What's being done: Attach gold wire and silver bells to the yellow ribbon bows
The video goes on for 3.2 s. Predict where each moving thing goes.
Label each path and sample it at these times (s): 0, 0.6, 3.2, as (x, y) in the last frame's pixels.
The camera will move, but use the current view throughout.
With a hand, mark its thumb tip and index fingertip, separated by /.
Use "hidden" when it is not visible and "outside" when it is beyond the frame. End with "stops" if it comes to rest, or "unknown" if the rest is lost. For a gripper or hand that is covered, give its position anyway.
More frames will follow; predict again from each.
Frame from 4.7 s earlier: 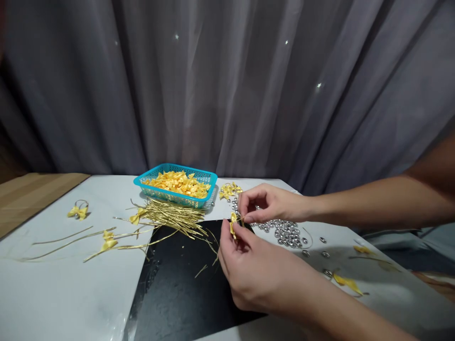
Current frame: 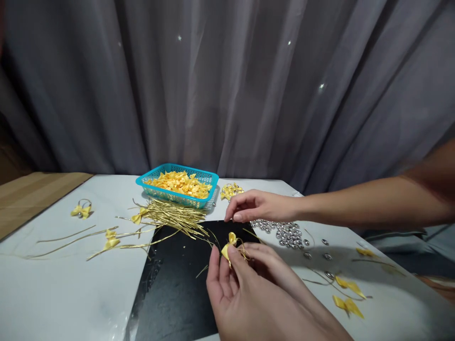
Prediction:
yellow ribbon bow with gold wire: (230, 248) (237, 245) (251, 241)
right hand: (235, 221)/(227, 223) (238, 236)/(242, 235) (218, 204)/(223, 193)

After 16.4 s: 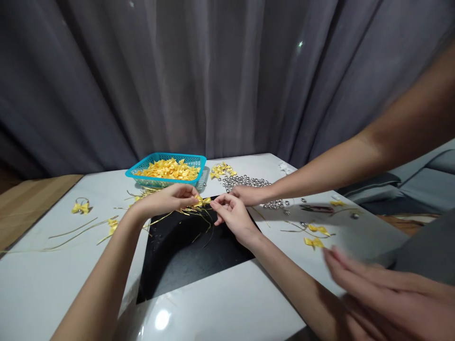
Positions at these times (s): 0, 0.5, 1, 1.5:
yellow ribbon bow with gold wire: (202, 202) (201, 204) (197, 190) (212, 192)
left hand: (205, 204)/(197, 204) (200, 207)/(200, 201) (203, 194)/(202, 183) (209, 200)/(211, 186)
right hand: (208, 202)/(214, 205) (201, 210)/(202, 214) (198, 196)/(202, 193) (204, 205)/(204, 207)

